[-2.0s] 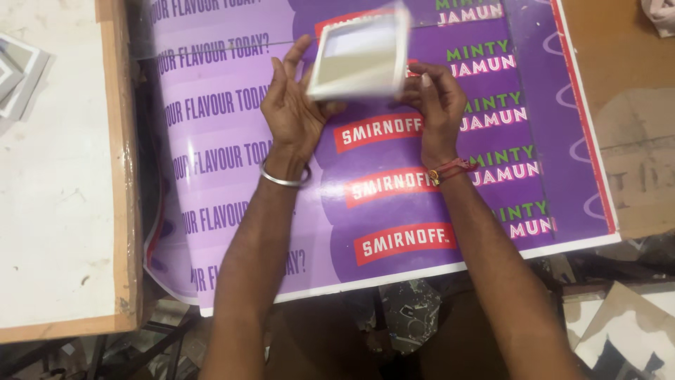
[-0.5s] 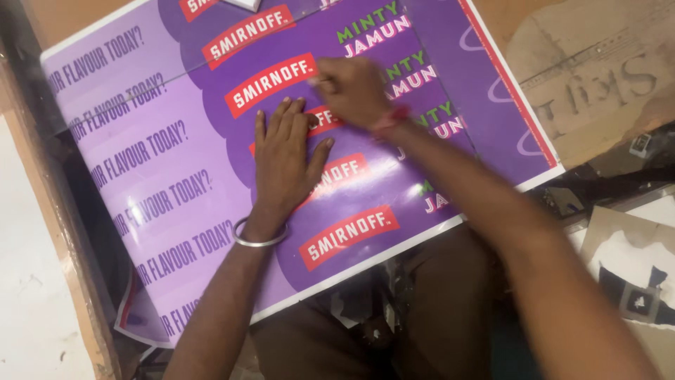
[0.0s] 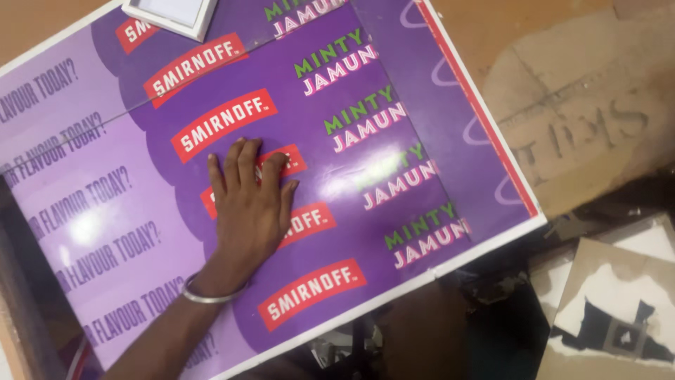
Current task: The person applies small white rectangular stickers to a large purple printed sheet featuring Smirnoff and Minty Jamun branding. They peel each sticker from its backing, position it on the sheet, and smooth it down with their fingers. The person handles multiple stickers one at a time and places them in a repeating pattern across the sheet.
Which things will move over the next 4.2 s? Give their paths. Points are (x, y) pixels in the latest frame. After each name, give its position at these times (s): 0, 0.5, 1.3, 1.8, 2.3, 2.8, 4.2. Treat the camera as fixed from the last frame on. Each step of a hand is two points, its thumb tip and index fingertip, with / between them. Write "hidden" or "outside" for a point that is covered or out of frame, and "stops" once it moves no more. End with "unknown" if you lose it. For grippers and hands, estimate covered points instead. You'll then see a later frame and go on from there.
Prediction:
shallow cardboard box tray with white paper wrap: hidden hidden (346, 262) outside outside outside outside
left hand: (294, 185)/(278, 160) (291, 183)/(280, 156) (282, 296)/(277, 248) outside outside outside outside

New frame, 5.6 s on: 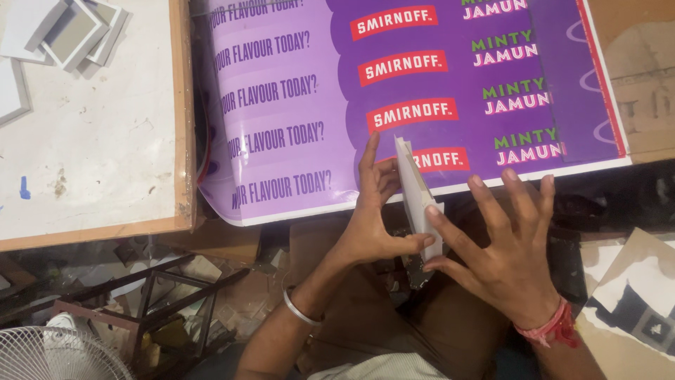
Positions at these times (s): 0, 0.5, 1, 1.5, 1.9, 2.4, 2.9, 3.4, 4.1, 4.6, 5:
shallow cardboard box tray with white paper wrap: (420, 201) (421, 208) (416, 205) (424, 214) (427, 207) (481, 236) (485, 249) (481, 244) (471, 264) (466, 258) (462, 264)
left hand: (429, 239)/(374, 136) (431, 241)/(376, 138) (430, 238)/(372, 137) (439, 245)/(384, 146) (445, 249)/(382, 149) (420, 266)/(406, 180) (415, 305)/(420, 181) (410, 304)/(418, 179) (402, 310)/(411, 200) (402, 312)/(407, 192) (403, 309)/(404, 199)
right hand: (426, 270)/(429, 216) (432, 262)/(435, 201) (429, 269)/(434, 200) (429, 255)/(445, 203) (431, 246)/(463, 202) (483, 269)/(532, 189) (486, 264)/(523, 190) (495, 284)/(529, 186) (472, 308)/(514, 217) (470, 293)/(499, 208) (467, 302)/(510, 203)

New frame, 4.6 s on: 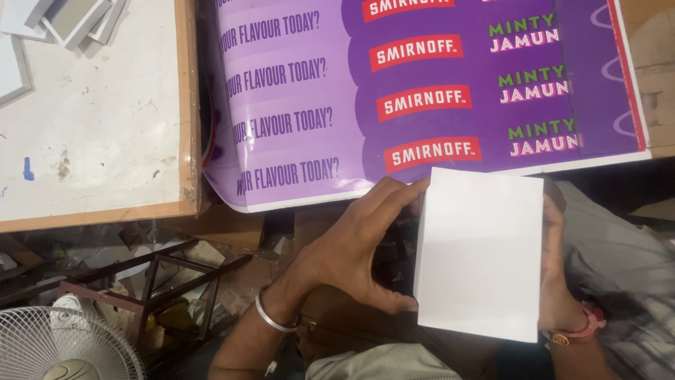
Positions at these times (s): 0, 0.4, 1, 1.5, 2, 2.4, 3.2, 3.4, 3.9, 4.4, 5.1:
shallow cardboard box tray with white paper wrap: (481, 253) (476, 259) (454, 220) (431, 176) (469, 187) (447, 208) (446, 222) (446, 229) (451, 231) (453, 223) (448, 219)
left hand: (412, 308)/(420, 183) (413, 304)/(417, 190) (388, 269)/(398, 165) (405, 200)/(402, 164) (431, 225)/(452, 220) (403, 211)/(407, 199) (382, 242)/(407, 201) (389, 243)/(415, 207) (397, 251)/(411, 214) (397, 235)/(405, 199) (419, 230)/(413, 196)
right hand: (483, 288)/(517, 200) (479, 297)/(530, 196) (492, 239)/(505, 168) (472, 187)/(507, 123) (564, 196)/(496, 174) (478, 227)/(469, 187) (469, 211)/(472, 196) (470, 213)/(471, 200) (475, 213)/(478, 200) (476, 203)/(481, 190) (469, 200)/(476, 180)

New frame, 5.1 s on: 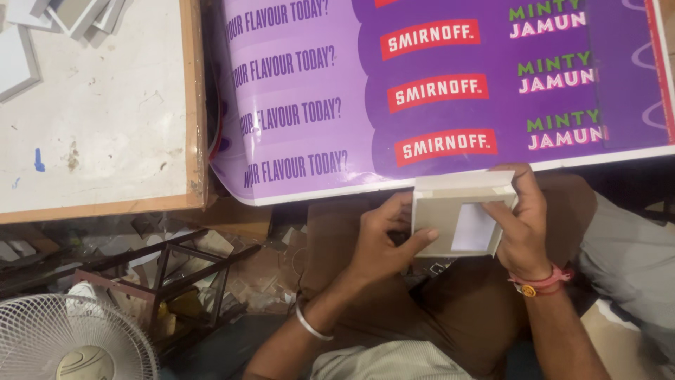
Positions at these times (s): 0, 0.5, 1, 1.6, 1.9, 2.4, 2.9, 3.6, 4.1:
shallow cardboard box tray with white paper wrap: (461, 216) (426, 176) (414, 112) (439, 183) (394, 124) (409, 131) (415, 118) (408, 132) (405, 108)
left hand: (430, 227)/(425, 192) (408, 196)/(394, 168) (397, 118)/(386, 94) (392, 181)/(395, 169) (374, 149)/(377, 137) (401, 183)/(385, 149) (441, 201)/(424, 146) (426, 188)/(410, 149) (388, 183)/(380, 165)
right hand: (484, 197)/(492, 176) (476, 189)/(486, 161) (414, 189)/(414, 151) (414, 212)/(417, 182) (434, 199)/(458, 168) (460, 152)/(472, 114) (431, 120)/(431, 53) (414, 141)/(392, 114) (422, 125)/(414, 87)

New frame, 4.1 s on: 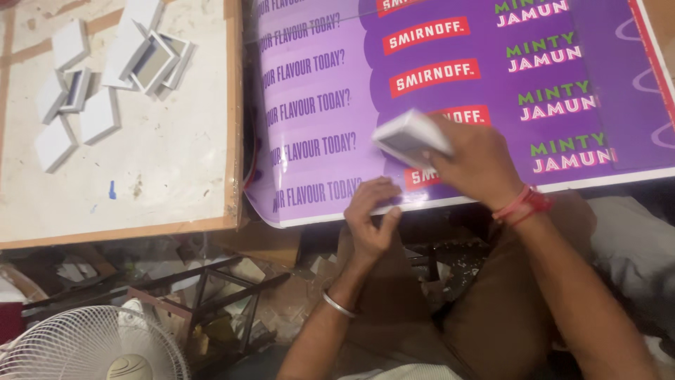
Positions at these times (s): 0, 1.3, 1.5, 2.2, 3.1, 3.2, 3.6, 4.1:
shallow cardboard box tray with white paper wrap: (413, 138) (394, 154) (390, 158) (405, 168) (398, 162) (397, 164) (402, 165) (410, 165)
left hand: (399, 206)/(391, 189) (337, 144)/(362, 124) (329, 141)/(366, 121) (348, 126)/(386, 120) (326, 114)/(326, 107) (332, 125)/(328, 115) (352, 152)/(332, 126) (358, 149)/(331, 120)
right hand: (429, 153)/(421, 120) (402, 191)/(402, 149) (395, 200)/(399, 156) (402, 188)/(398, 170) (392, 183)/(391, 166) (390, 184)/(389, 166) (400, 186)/(401, 169) (401, 184)/(404, 167)

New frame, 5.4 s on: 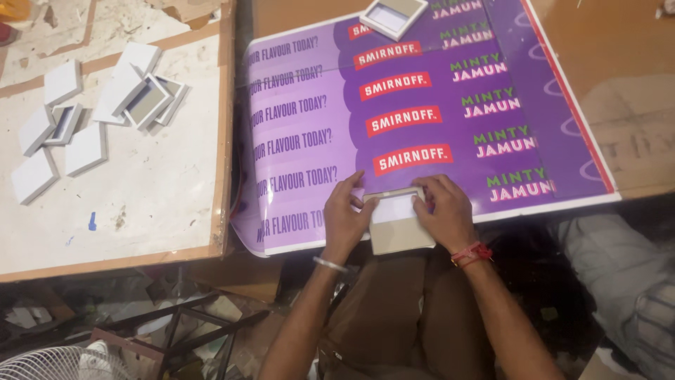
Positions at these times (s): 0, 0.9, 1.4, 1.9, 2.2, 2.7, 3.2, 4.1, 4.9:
shallow cardboard box tray with white paper wrap: (400, 221) (402, 236) (411, 246) (411, 247) (402, 245) (394, 241) (414, 245) (409, 226) (408, 207)
left hand: (375, 203)/(361, 172) (394, 219)/(386, 202) (417, 250)/(377, 210) (420, 253)/(390, 219) (408, 254)/(370, 222) (406, 246)/(384, 210) (404, 284)/(364, 242) (336, 230)/(339, 193) (399, 194)/(395, 180)
right hand: (415, 199)/(415, 183) (417, 204)/(407, 188) (411, 213)/(408, 210) (407, 218)/(407, 217) (414, 222)/(408, 220) (412, 238)/(403, 212) (447, 233)/(444, 228) (431, 259)/(433, 215) (414, 207)/(411, 190)

